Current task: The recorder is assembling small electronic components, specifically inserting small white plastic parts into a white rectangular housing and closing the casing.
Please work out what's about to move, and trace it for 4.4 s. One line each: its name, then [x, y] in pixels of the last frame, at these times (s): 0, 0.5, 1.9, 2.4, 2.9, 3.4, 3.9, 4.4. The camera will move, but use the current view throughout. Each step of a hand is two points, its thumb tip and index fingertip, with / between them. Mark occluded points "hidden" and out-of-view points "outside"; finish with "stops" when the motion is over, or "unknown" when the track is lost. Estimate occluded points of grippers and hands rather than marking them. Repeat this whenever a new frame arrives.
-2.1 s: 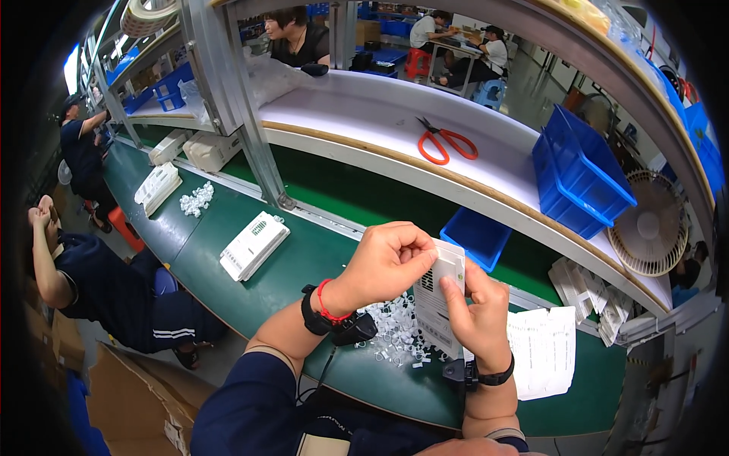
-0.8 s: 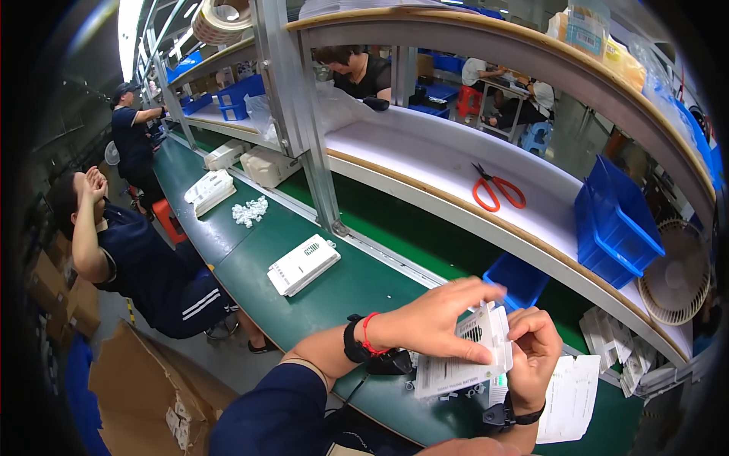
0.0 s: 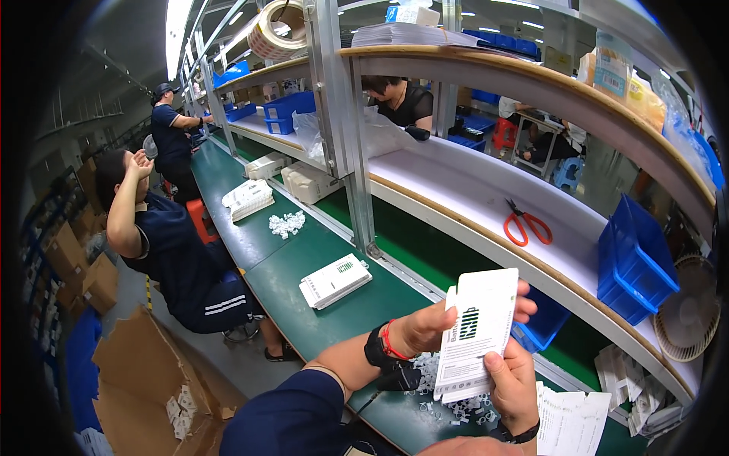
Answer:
white battery carton: [478, 334] [475, 342] [519, 341] [519, 329] [511, 321] [501, 318] [520, 328] [523, 318]
left hand: [461, 309]/[512, 279] [436, 358]/[521, 312] [505, 349]/[502, 349] [510, 367]/[527, 295] [508, 352]/[522, 283] [499, 344]/[522, 282] [495, 355]/[523, 286] [491, 347]/[515, 283]
right hand: [491, 353]/[480, 336] [473, 369]/[478, 349] [556, 348]/[537, 363] [539, 334]/[531, 352] [536, 337]/[536, 309] [523, 338]/[529, 307] [554, 336]/[557, 337] [531, 334]/[544, 318]

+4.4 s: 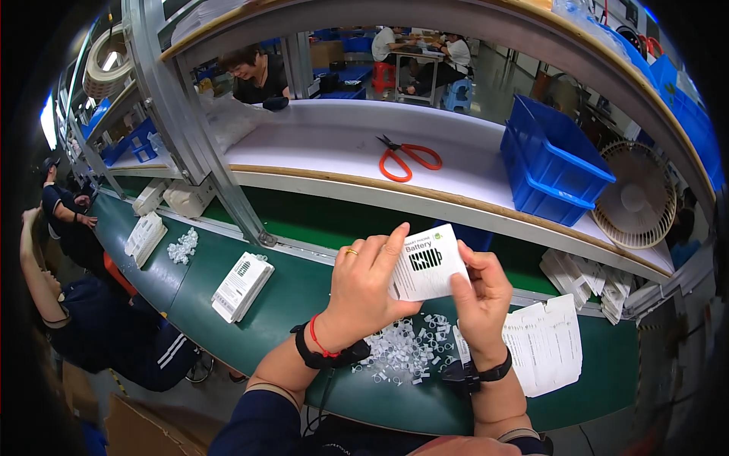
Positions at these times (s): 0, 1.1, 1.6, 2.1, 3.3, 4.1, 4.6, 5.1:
white battery carton: [423, 266] [225, 276] [231, 284] stops
small white plastic hook: hidden hidden hidden [370, 299] [367, 285] [363, 282] stops
left hand: [411, 299]/[406, 226] [232, 290]/[207, 258] [375, 310]/[388, 300] [367, 301]/[367, 298] [366, 285]/[373, 281] [361, 281]/[368, 280] stops
right hand: [447, 274]/[455, 251] [635, 384]/[587, 406] [612, 399]/[577, 410] [580, 389]/[546, 401] [586, 324]/[542, 305] [484, 244]/[541, 213] [462, 252]/[502, 208] [463, 252]/[506, 208]

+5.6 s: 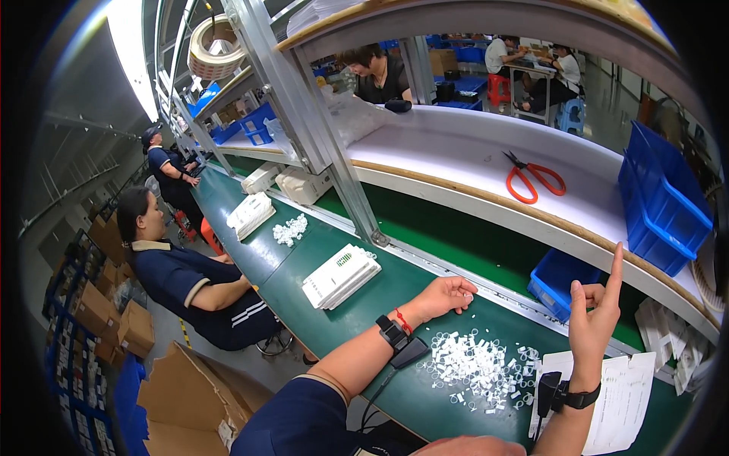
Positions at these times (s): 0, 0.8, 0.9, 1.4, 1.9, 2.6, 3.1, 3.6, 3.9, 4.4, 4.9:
white battery carton: [551, 370] [551, 370] [551, 370] [551, 370] [551, 370] [551, 370] [551, 370] [551, 370] [551, 370] [572, 386] [573, 382]
right hand: [581, 287]/[620, 248] [583, 285]/[584, 286] [584, 289]/[584, 294] [600, 284]/[618, 248] [583, 296]/[609, 244] [581, 294]/[626, 250] [580, 286]/[626, 248] [567, 416]/[600, 389] [551, 376]/[570, 348] [568, 393]/[600, 368] [562, 389]/[601, 367]

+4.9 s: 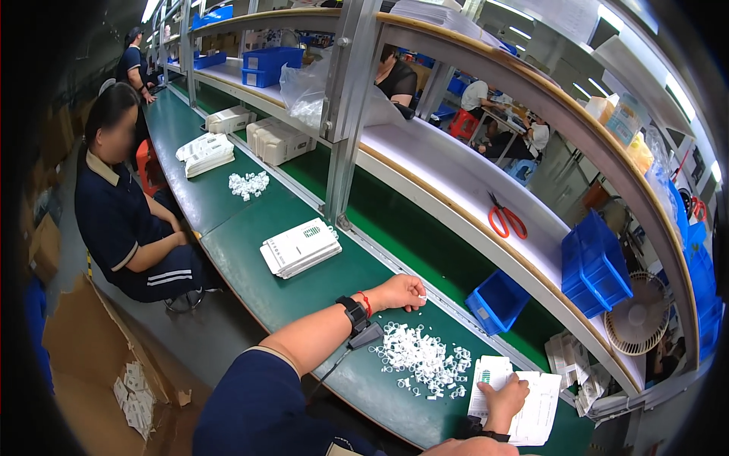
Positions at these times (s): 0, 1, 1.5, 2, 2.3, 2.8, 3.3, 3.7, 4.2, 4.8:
white battery carton: [490, 386] [494, 390] [524, 344] [578, 295] [580, 297] [590, 306] [580, 306] stops
right hand: [481, 391]/[514, 378] [493, 391]/[517, 382] [542, 342]/[550, 333] [572, 308]/[578, 304] [564, 295]/[569, 293] [569, 295]/[560, 294] [557, 294]/[553, 293] [554, 290]/[551, 289] [557, 292]/[556, 292] [562, 297]/[570, 296]

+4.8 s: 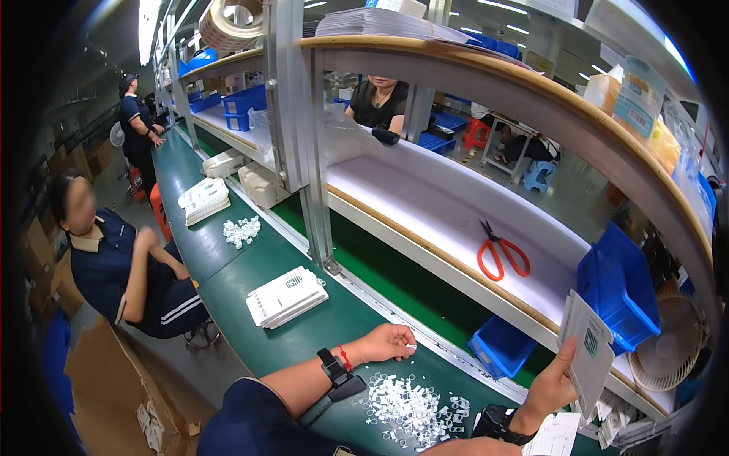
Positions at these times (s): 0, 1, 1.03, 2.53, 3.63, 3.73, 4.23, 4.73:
white battery carton: [587, 352] [545, 339] [545, 339] [536, 340] [480, 347] [489, 374] [486, 406] [477, 424]
small white plastic hook: [410, 347] [412, 346] [412, 346] [412, 346] [415, 346] [416, 346] [467, 382] [476, 403]
left hand: [413, 352]/[413, 348] [416, 353]/[416, 348] [416, 353]/[417, 348] [416, 352]/[417, 348] [417, 352]/[417, 348] [417, 352]/[416, 348] [458, 386]/[463, 378] [469, 407]/[478, 396]
right hand: [572, 342]/[585, 337] [572, 336]/[567, 332] [572, 336]/[568, 333] [560, 335]/[555, 335] [511, 330]/[510, 303] [536, 350]/[549, 321] [504, 394]/[502, 389] [488, 409]/[491, 404]

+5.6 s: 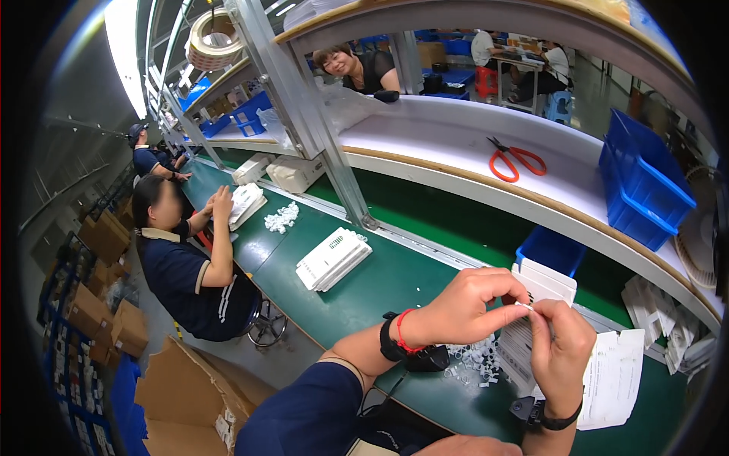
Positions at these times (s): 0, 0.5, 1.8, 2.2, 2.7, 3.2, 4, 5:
white battery carton: [530, 325] [519, 322] [516, 320] [509, 340] [496, 287] [479, 300] [523, 278] [513, 244]
small white plastic hook: [525, 306] [516, 283] hidden hidden hidden hidden hidden hidden
left hand: [522, 311]/[522, 301] [511, 288]/[508, 287] [511, 319]/[513, 315] [522, 330]/[528, 295] [494, 264]/[491, 251] [430, 321]/[530, 254] [519, 282]/[531, 280] [529, 288]/[474, 193]
right hand: [536, 315]/[539, 312] [526, 310]/[530, 302] [531, 327]/[532, 319] [550, 335]/[561, 334] [535, 305]/[517, 293] [499, 324]/[482, 310] [539, 303]/[530, 310] [524, 304]/[521, 289]

